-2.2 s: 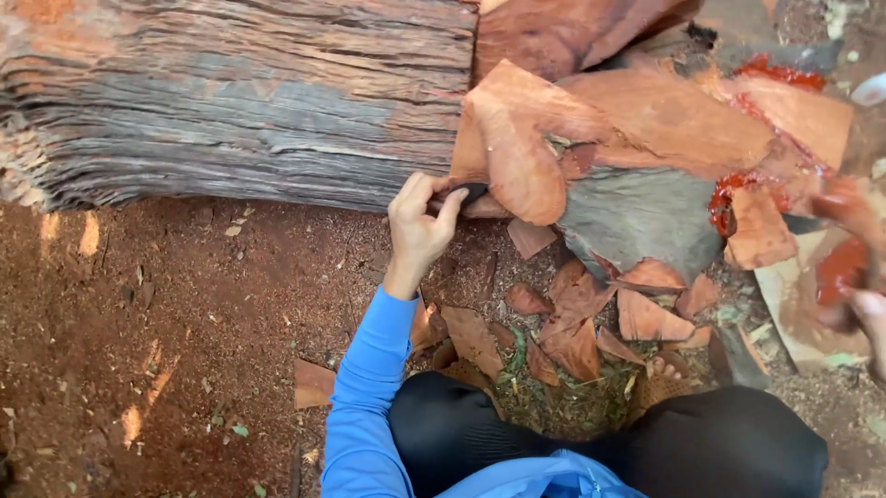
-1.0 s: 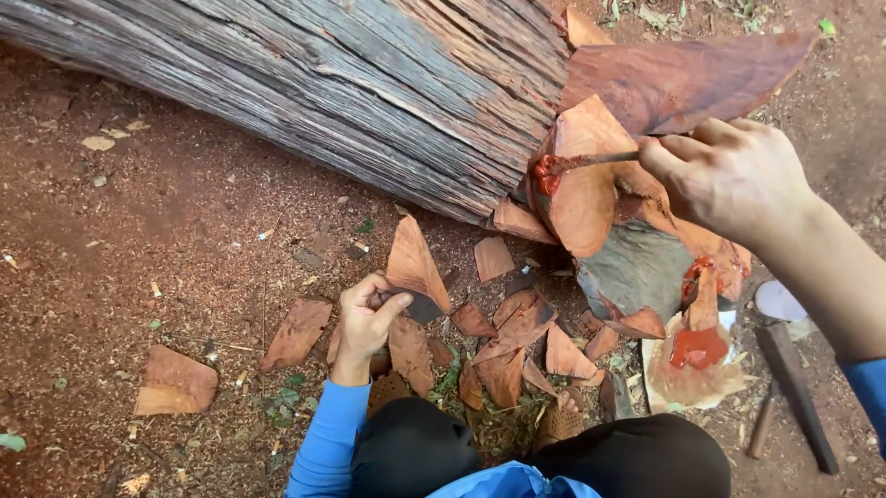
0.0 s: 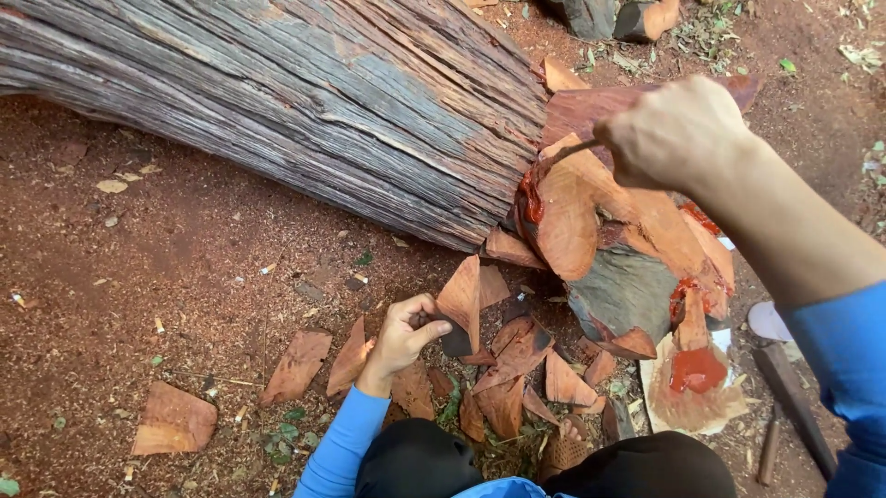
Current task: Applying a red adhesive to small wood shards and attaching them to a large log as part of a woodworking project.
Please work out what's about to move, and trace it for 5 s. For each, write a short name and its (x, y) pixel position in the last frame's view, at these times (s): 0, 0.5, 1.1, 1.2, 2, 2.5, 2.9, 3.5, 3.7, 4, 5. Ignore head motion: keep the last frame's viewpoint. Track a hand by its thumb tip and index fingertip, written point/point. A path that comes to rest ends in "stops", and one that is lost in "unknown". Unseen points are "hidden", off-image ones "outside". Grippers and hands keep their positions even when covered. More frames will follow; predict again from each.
triangular wood shard with dark edge: (461, 304) (452, 295) (430, 273) (426, 280) (432, 309) (415, 317) (424, 320) (401, 321) (377, 323) (391, 319) (395, 325)
thin applicator stick with red tip: (574, 149) (605, 151) (637, 222) (643, 225) (587, 283) (538, 253) (511, 258) (495, 265) (491, 269) (498, 262) (526, 241)
left hand: (447, 327)/(433, 328) (442, 320)/(429, 321) (421, 302)/(412, 299) (417, 309)/(408, 306) (418, 335)/(411, 330) (406, 338)/(400, 337) (409, 341)/(408, 329) (385, 343)/(380, 338) (366, 346)/(362, 335) (376, 343)/(373, 332) (382, 350)/(381, 336)
right hand: (615, 126)/(643, 149) (659, 143)/(671, 151) (698, 219)/(702, 219) (715, 229)/(705, 218) (635, 327)/(625, 296) (535, 298)/(541, 280) (500, 301)/(504, 287) (471, 285)/(473, 272) (469, 291)/(475, 281) (475, 289)/(483, 283) (507, 273)/(512, 264)

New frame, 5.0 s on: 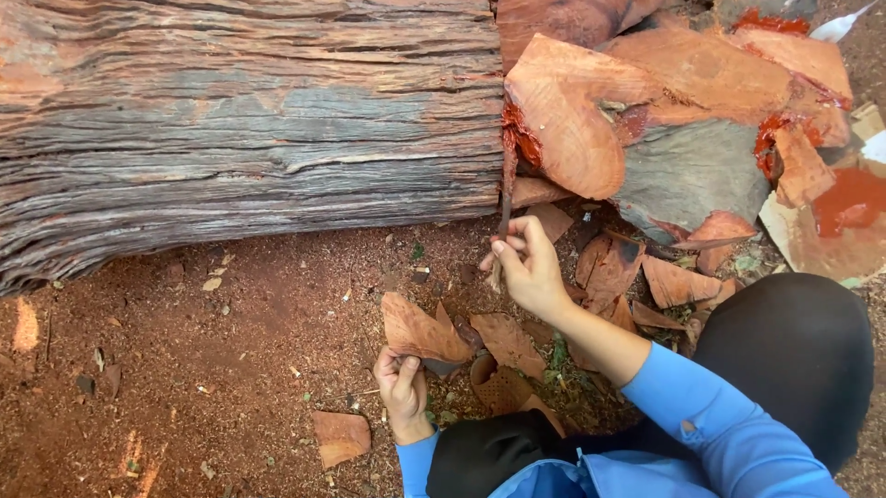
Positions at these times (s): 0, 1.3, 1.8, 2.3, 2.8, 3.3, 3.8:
triangular wood shard with dark edge: (419, 332) (434, 328) (430, 329) (447, 256) (490, 136) (482, 123) (512, 96)
thin applicator stick with red tip: (507, 205) (506, 229) (496, 249) (562, 228) (627, 169) (642, 148) (673, 117)
left hand: (414, 359)/(410, 347) (426, 353)/(421, 351) (416, 355)/(412, 349) (446, 285)/(437, 283) (494, 168)/(480, 174) (490, 154)/(468, 156) (522, 127)/(504, 79)
right hand: (499, 246)/(501, 235) (498, 270)/(497, 263) (478, 282)/(467, 273) (585, 283)/(567, 274) (639, 233)/(627, 221) (676, 211)/(658, 192) (715, 168)/(696, 134)

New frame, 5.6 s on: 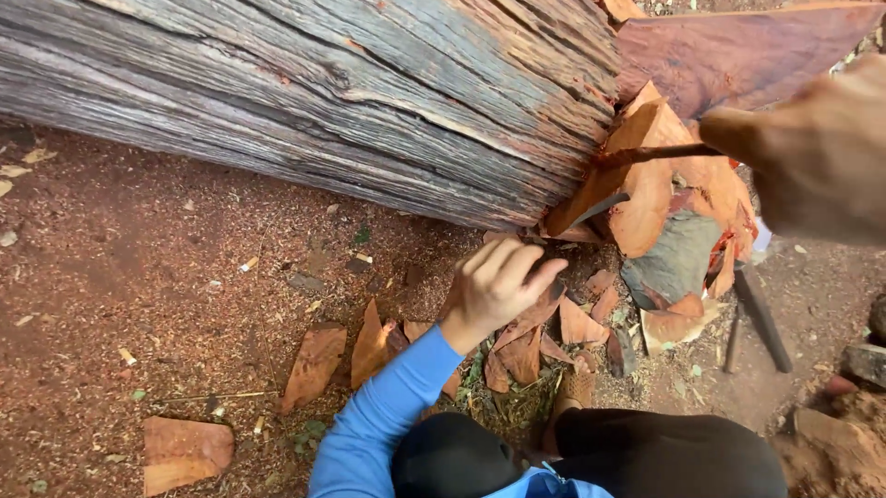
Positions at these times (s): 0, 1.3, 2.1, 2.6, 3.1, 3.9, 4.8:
triangular wood shard with dark edge: (588, 198) (593, 190) (598, 184) (606, 175) (698, 190) (633, 145) (599, 146)
thin applicator stick with red tip: (664, 152) (636, 154) (652, 151) (772, 252) (839, 309) (665, 334) (665, 334)
left hand: (558, 256)/(538, 253) (566, 226)/(566, 233) (561, 223)/(564, 224) (558, 223)/(562, 222) (669, 226)/(645, 208) (605, 214)/(577, 210) (550, 215)/(534, 231)
right hand: (760, 123)/(752, 140) (709, 106)/(689, 117) (743, 129)/(707, 111) unknown

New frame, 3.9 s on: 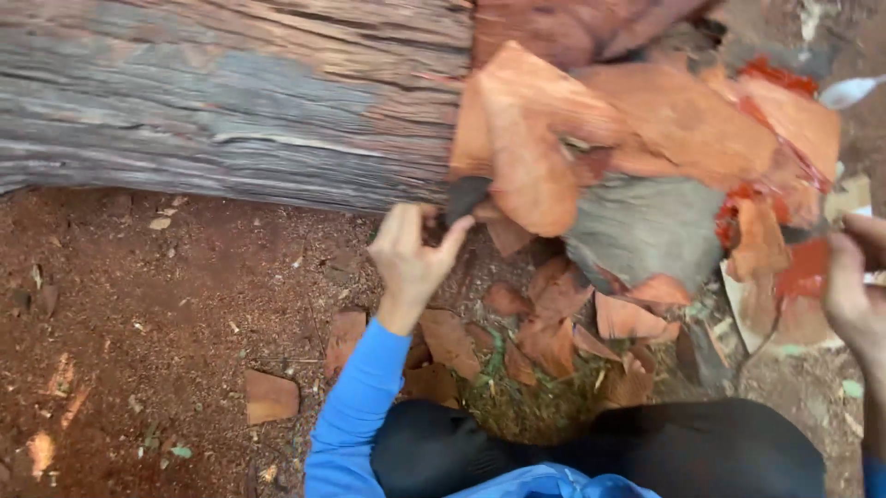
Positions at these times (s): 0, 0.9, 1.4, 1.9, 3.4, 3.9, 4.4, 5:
triangular wood shard with dark edge: (469, 149) (457, 154) (462, 171) (451, 167) (468, 166) (472, 167) (477, 168) (479, 162)
left hand: (464, 215)/(432, 214) (447, 220)/(429, 235) (454, 224)/(435, 237) (439, 231)/(435, 251) (446, 223)/(440, 245) (448, 226)/(446, 244) (454, 230)/(442, 248) (455, 228)/(448, 248)
right hand: (818, 248)/(828, 226) (465, 163)/(447, 122) (464, 171)/(448, 137) (459, 175)/(446, 134) (471, 181)/(454, 148) (477, 180)/(459, 146) (476, 186)/(471, 151) (466, 194)/(470, 151)

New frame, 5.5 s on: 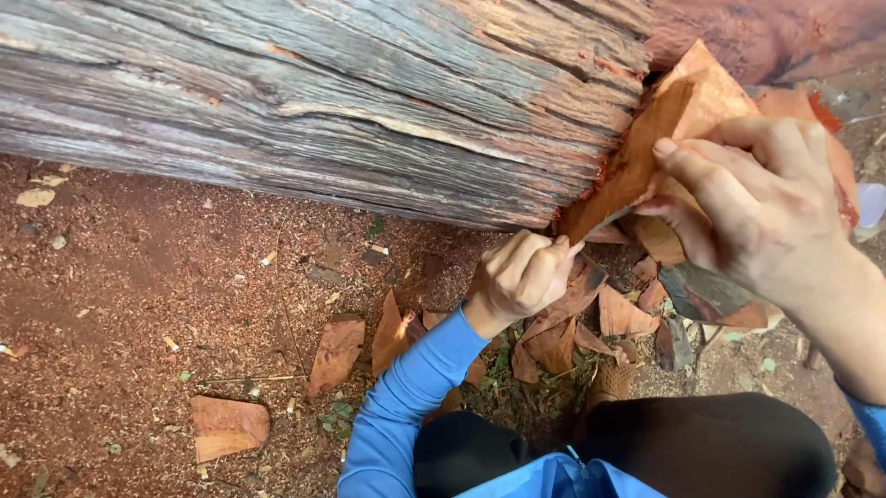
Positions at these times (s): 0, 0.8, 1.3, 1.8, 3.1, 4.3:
triangular wood shard with dark edge: (630, 166) (633, 163) (637, 173) (645, 178) (614, 164) (627, 186)
right hand: (650, 184)/(667, 140) (642, 186)/(653, 155) (652, 187)/(662, 170) (646, 208)/(659, 180) (658, 179)/(651, 137) (660, 209)/(660, 178)

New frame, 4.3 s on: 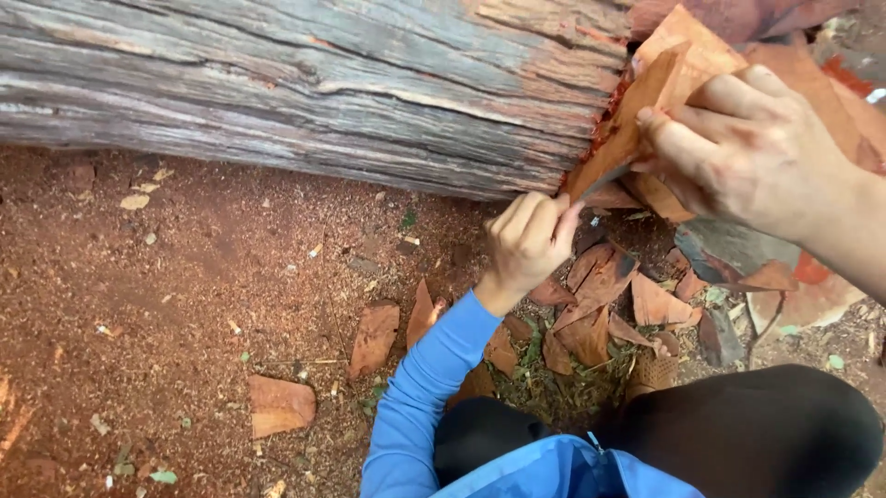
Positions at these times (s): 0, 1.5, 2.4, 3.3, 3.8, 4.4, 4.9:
triangular wood shard with dark edge: (626, 127) (610, 128) (555, 89) (534, 89) (528, 108) (522, 129) (522, 129)
left hand: (573, 200)/(563, 207) (572, 191)/(563, 205) (627, 137)/(648, 67) (642, 130)/(680, 62) (655, 127)/(706, 80) (524, 247)/(507, 225) (471, 333)/(470, 317)
right hand: (654, 140)/(649, 108) (636, 123)/(632, 79) (788, 356)/(801, 311) (778, 346)/(779, 314) (818, 352)/(821, 323) (782, 283)/(800, 278) (608, 315)/(600, 307)

